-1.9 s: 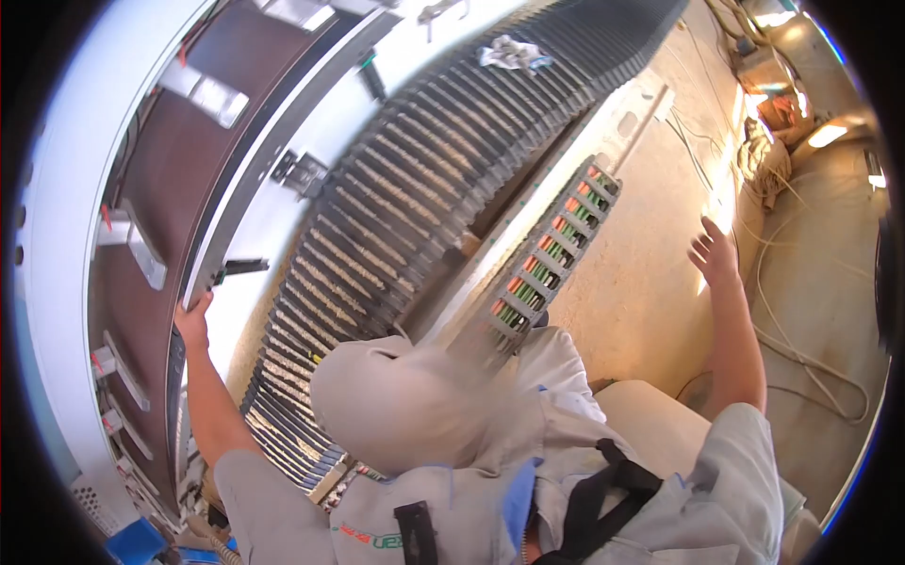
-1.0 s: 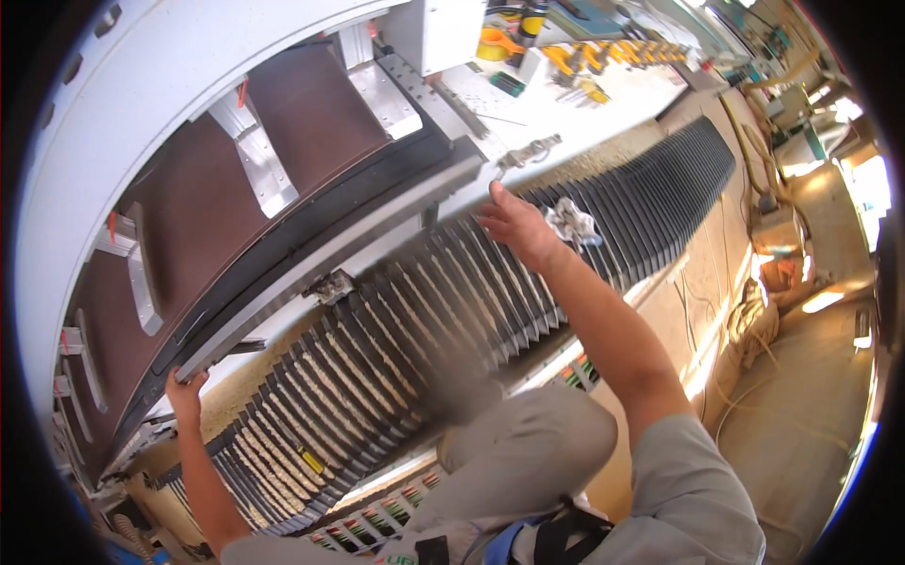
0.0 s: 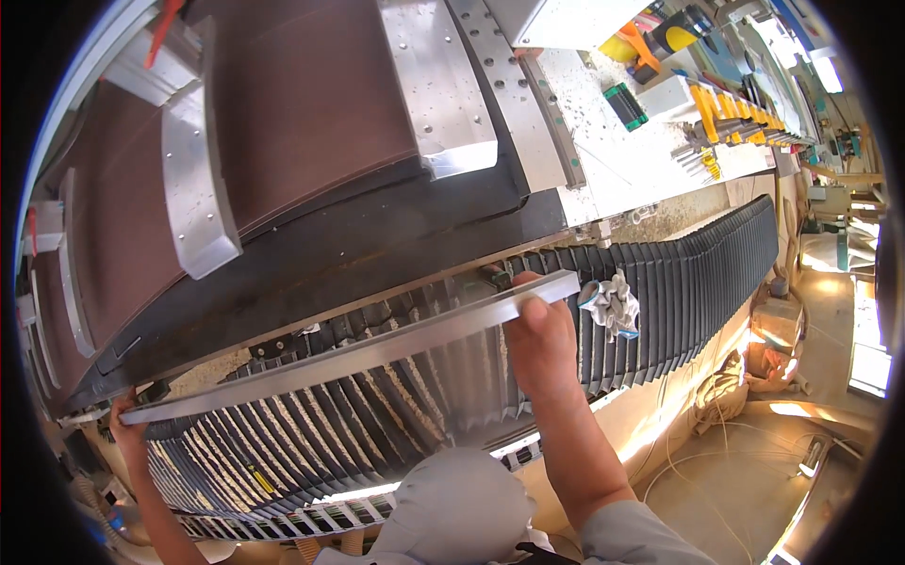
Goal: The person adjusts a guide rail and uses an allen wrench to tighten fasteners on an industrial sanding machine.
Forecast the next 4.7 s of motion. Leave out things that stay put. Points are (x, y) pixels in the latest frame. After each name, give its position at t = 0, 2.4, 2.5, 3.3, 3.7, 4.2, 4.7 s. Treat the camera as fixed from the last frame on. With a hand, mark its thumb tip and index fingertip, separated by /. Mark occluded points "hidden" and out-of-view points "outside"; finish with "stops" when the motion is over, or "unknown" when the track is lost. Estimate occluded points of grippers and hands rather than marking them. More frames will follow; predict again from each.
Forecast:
long aluminum guide rail: (332, 364) (328, 356) (331, 354) (336, 360) (339, 362) (330, 353) (297, 362)
left hand: (145, 413)/(132, 406) (147, 411)/(135, 405) (148, 409)/(136, 403) (148, 413)/(135, 409) (151, 413)/(137, 407) (159, 407)/(144, 395) (171, 402)/(155, 390)
right hand: (537, 302)/(518, 273) (714, 259)/(653, 205) (721, 255)/(661, 216) (604, 220)/(547, 269) (602, 216)/(547, 265) (584, 220)/(548, 261) (598, 214)/(574, 245)

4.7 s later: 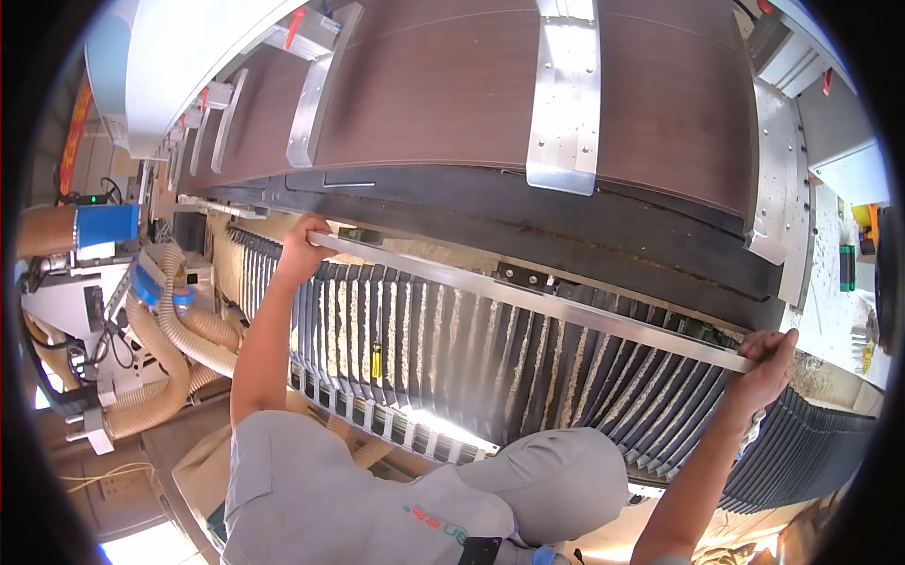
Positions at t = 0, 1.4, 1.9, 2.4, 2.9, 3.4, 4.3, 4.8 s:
long aluminum guide rail: (526, 299) (547, 306) (548, 303) (550, 313) (557, 327) (552, 315) (525, 280) (525, 280)
left hand: (338, 250)/(331, 231) (318, 214)/(336, 209) (320, 216)/(337, 212) (315, 217)/(334, 212) (306, 221)/(323, 214) (313, 216)/(333, 210) (449, 297)/(456, 309) (452, 458)/(448, 458)
right hand: (795, 337)/(768, 350) (761, 319)/(751, 325) (753, 319)/(746, 323) (746, 318)/(740, 324) (754, 337)/(748, 337) (766, 329)/(756, 332) (668, 458)/(672, 454) (575, 538)/(587, 529)

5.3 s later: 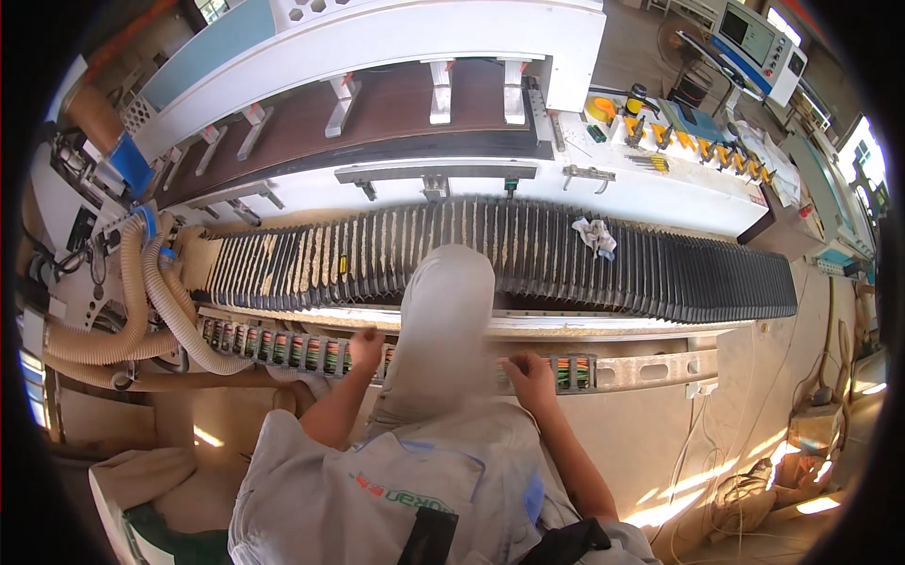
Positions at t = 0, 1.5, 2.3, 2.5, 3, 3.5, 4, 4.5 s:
long aluminum guide rail: (436, 171) (436, 171) (436, 171) (440, 181) (453, 193) (452, 193) (448, 194) (446, 197)
left hand: (383, 330)/(377, 329) (449, 468)/(458, 465) (342, 182)/(344, 192) (343, 179)/(350, 190) (350, 175)/(354, 185) (349, 177)/(355, 186) (342, 172)/(350, 184) (341, 178)/(350, 188)
right hand: (506, 366)/(512, 362) (528, 399)/(529, 397) (536, 258)/(532, 266) (556, 192)/(561, 209) (564, 181)/(563, 187) (555, 176)/(554, 189) stops

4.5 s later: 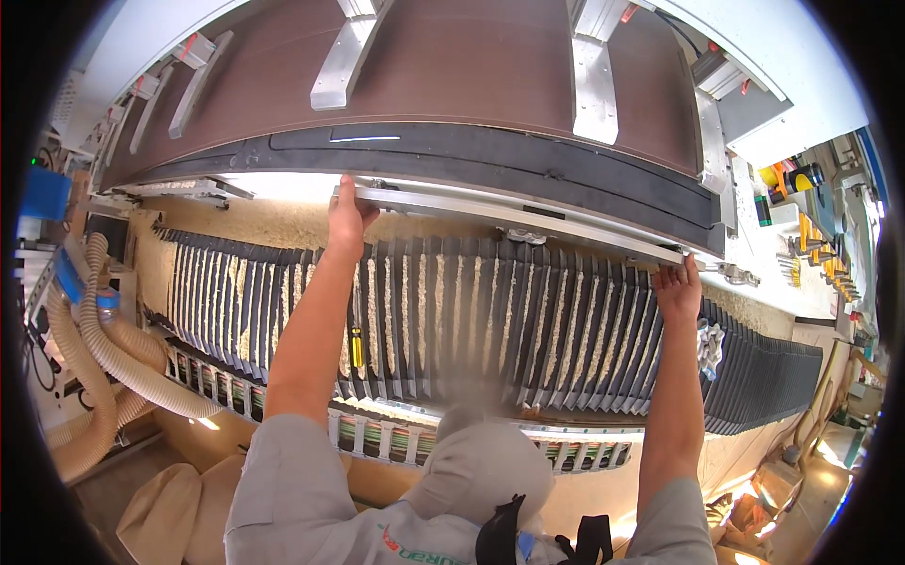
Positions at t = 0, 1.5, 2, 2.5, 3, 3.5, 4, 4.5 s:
long aluminum guide rail: (523, 218) (524, 209) (553, 194) (534, 201) (526, 227) (524, 227) (513, 223) (503, 213)
left hand: (344, 176)/(361, 185) (331, 169)/(348, 176) (330, 158)/(358, 171) (336, 167)/(356, 170) (333, 178)/(341, 184) (326, 174)/(331, 174) (339, 183)/(360, 177) (360, 182)/(375, 177)
right hand: (694, 254)/(677, 254) (693, 252)/(672, 250) (697, 242)/(672, 247) (701, 251)/(675, 251) (700, 265)/(675, 258) (701, 263)/(676, 259) (430, 176)/(433, 167) (394, 179)/(396, 167)

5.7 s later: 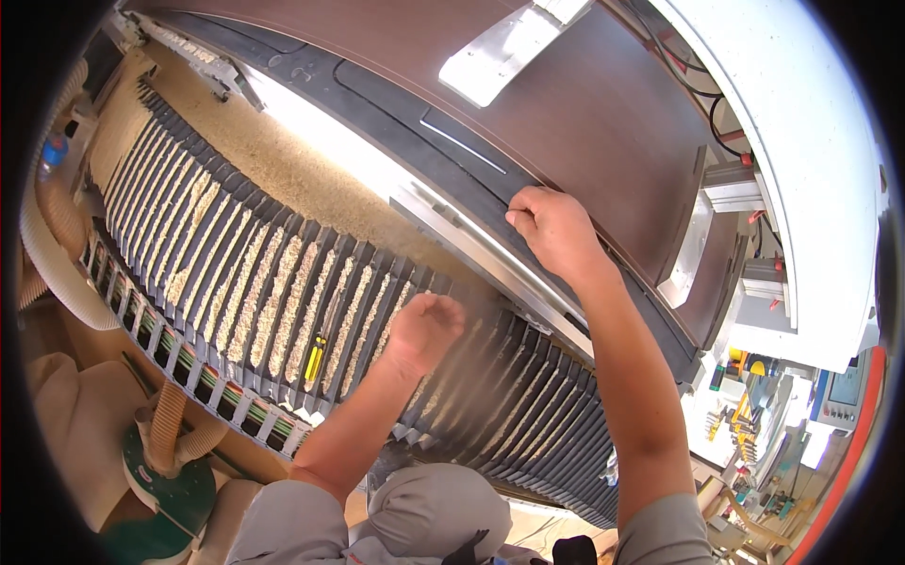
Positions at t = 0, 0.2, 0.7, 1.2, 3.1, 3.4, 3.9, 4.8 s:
left hand: (433, 295)/(446, 300) (453, 297)/(466, 307) (585, 316)/(558, 353) (610, 392)/(610, 402) (648, 344)/(648, 340) (645, 346)/(649, 343) (649, 348)/(653, 346) (648, 334)/(648, 329)
right hand: (517, 215)/(525, 213) (520, 224)/(526, 222) (643, 397)/(641, 395) (648, 381)/(646, 392) (700, 389)/(701, 383) (711, 398)/(704, 399) (712, 399)/(704, 401) (708, 381)/(700, 383)

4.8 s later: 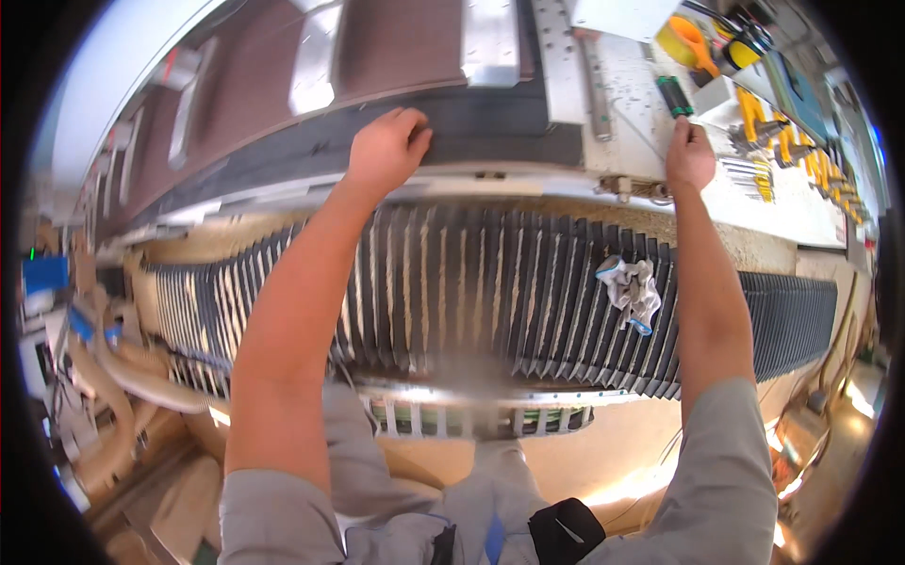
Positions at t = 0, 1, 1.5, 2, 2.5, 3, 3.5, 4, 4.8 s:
long aluminum guide rail: (396, 198) (374, 192) (371, 196) (374, 195) (360, 192) (357, 189) (356, 191) (364, 187) (359, 183)
left hand: (426, 129)/(419, 124) (303, 166)/(321, 182) (300, 168)/(325, 177) (303, 165)/(324, 180) (311, 164)/(325, 178) (314, 161)/(329, 178) (309, 161)/(325, 178) (316, 166)/(338, 177) (320, 164)/(334, 175)

